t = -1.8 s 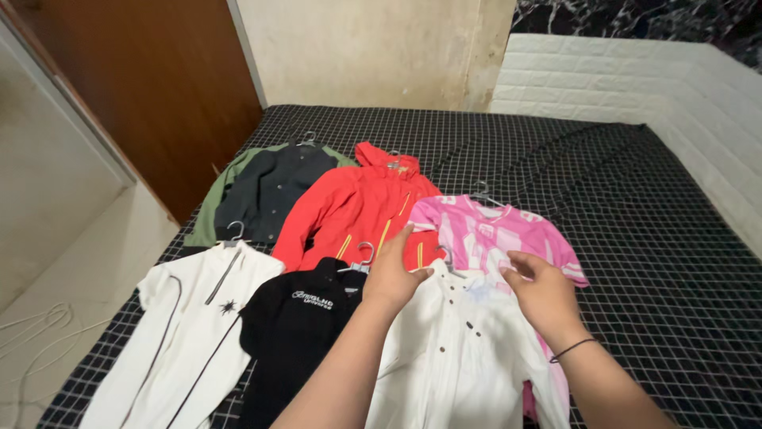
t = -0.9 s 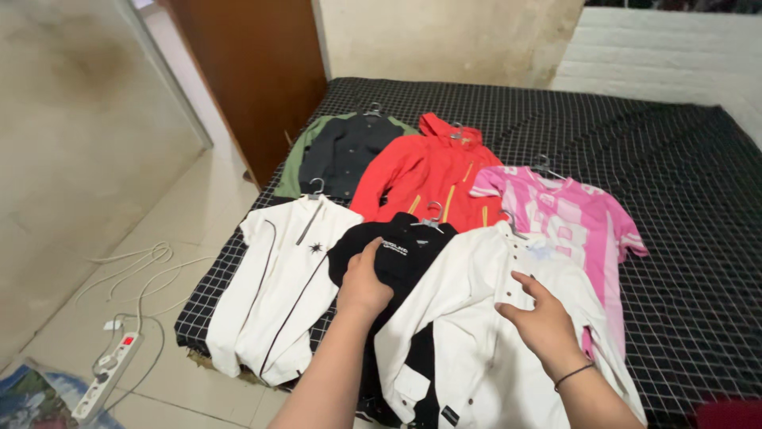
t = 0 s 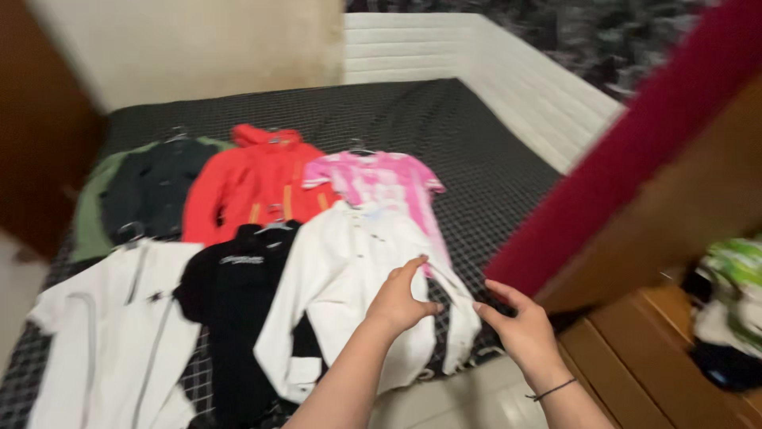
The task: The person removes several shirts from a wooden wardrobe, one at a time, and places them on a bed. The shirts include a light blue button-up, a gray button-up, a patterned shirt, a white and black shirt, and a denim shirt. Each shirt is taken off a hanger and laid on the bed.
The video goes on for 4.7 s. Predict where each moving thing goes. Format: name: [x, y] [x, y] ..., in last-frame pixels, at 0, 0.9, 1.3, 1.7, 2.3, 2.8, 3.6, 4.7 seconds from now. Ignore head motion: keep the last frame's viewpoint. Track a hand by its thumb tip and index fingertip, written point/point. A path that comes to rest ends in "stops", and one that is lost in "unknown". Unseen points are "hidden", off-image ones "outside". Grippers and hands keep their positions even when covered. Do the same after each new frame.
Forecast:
left hand: [439, 311]/[424, 257] outside outside outside outside outside outside outside
right hand: [475, 304]/[486, 282] outside outside outside outside outside outside outside

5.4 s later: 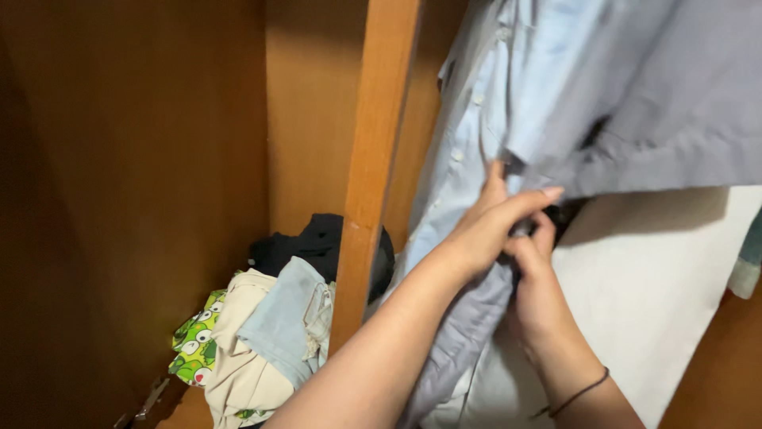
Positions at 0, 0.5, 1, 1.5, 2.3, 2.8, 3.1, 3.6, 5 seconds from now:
light blue button-up shirt on hanger: [488, 119] [504, 102] [558, 110] [550, 74] [607, 105] [629, 121] [642, 121] [651, 97] [654, 86]
gray button-up shirt: [571, 161] [568, 203] [534, 318] stops
left hand: [546, 190]/[520, 148] [500, 175]/[467, 156] [542, 204]/[505, 173] [537, 162]/[500, 139] [585, 126]/[535, 119] [615, 86]/[617, 36] outside outside outside
right hand: [512, 239]/[517, 204] [597, 223]/[673, 228] [527, 245]/[589, 200] [555, 241]/[547, 225] [518, 281]/[537, 244] [646, 147]/[734, 77] [637, 148]/[675, 102] [622, 159]/[646, 112] [609, 184]/[624, 145]

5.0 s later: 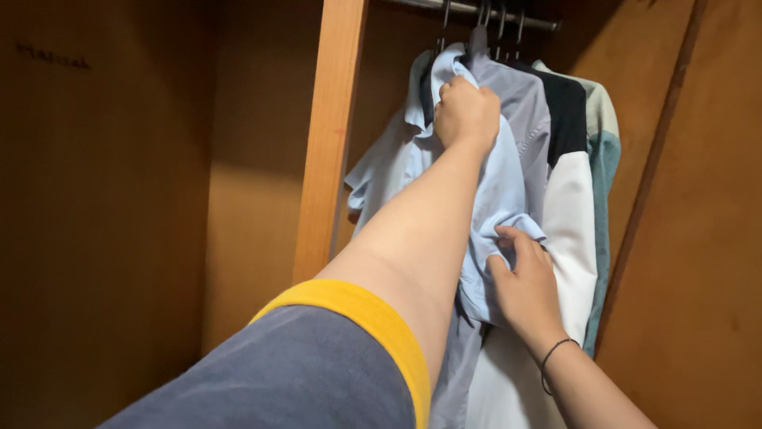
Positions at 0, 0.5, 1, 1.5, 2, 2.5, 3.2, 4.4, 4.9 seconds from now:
light blue button-up shirt on hanger: [488, 197] [487, 205] [426, 239] [412, 288] [384, 318] [362, 352] [329, 410] outside outside
left hand: [481, 89]/[464, 88] [483, 75]/[466, 86] [486, 169]/[472, 167] [455, 306]/[440, 299] [407, 376]/[390, 356] [371, 424]/[355, 397] outside outside outside
right hand: [496, 258]/[501, 231] [499, 268]/[506, 241] [509, 258]/[511, 241] [473, 299]/[514, 260] [402, 363]/[409, 339] [375, 384]/[372, 391] outside/[382, 411] outside outside

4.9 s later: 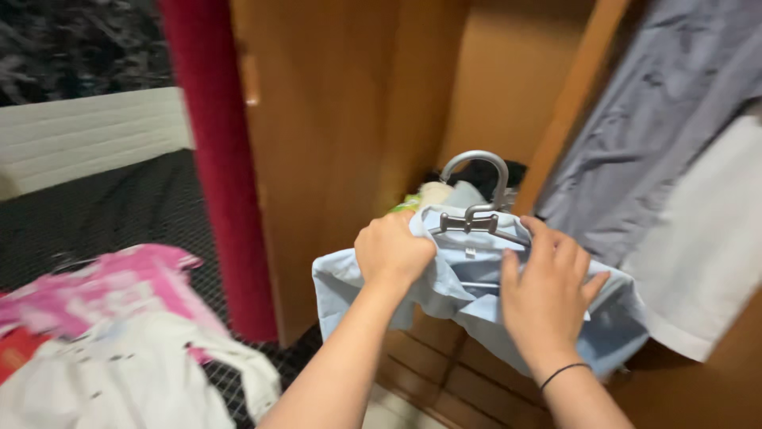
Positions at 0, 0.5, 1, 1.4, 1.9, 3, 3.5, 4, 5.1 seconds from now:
light blue button-up shirt on hanger: [470, 298] [338, 358] [139, 411] outside outside outside outside outside outside
left hand: [416, 241]/[418, 231] [236, 282]/[241, 279] outside outside outside outside outside outside outside
right hand: [504, 258]/[529, 224] [341, 287]/[336, 267] [3, 331]/outside outside outside outside outside outside outside

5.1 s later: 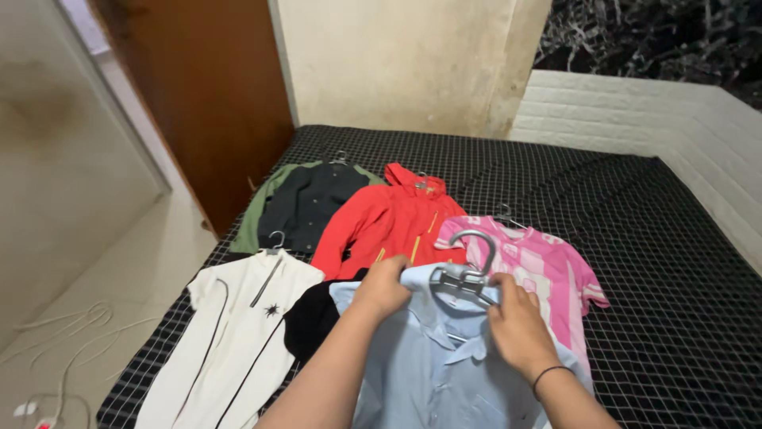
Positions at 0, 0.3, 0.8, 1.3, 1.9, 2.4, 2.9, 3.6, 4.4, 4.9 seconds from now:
light blue button-up shirt on hanger: [435, 375] [434, 372] [428, 368] [422, 416] [422, 416] [422, 416] [422, 416] hidden hidden hidden
left hand: [407, 288]/[408, 275] [407, 275]/[405, 259] [378, 283]/[369, 257] [395, 328]/[375, 267] outside/[372, 388] outside outside unknown
right hand: [495, 308]/[495, 282] [477, 292]/[480, 270] [472, 304]/[475, 289] [462, 353]/[471, 318] outside outside unknown

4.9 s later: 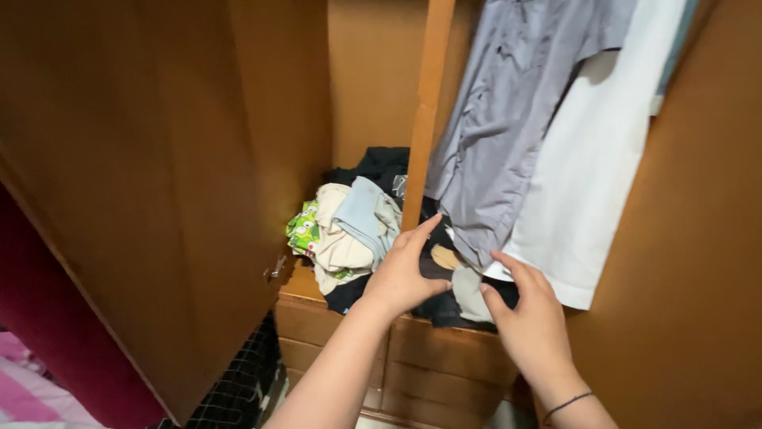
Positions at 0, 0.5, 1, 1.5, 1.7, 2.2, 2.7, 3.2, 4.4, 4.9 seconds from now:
gray button-up shirt: [518, 101] [518, 101] [518, 101] [505, 91] [527, 85] [519, 90] [509, 78] [545, 53] [526, 66] [525, 65]
left hand: [448, 288]/[437, 215] [463, 185]/[466, 170] [495, 141]/[489, 114] [476, 100]/[479, 74] [508, 88]/[521, 70] [522, 64]/[497, 29] [489, 85]/[493, 50] [555, 14]/[523, 3] outside [541, 26]/outside
right hand: [483, 286]/[495, 252] [477, 184]/[484, 159] [494, 139]/[499, 113] [513, 119]/[553, 89] [509, 109]/[529, 80] [498, 131]/[499, 124] [557, 31]/outside [534, 41]/[553, 22] [568, 8]/outside outside

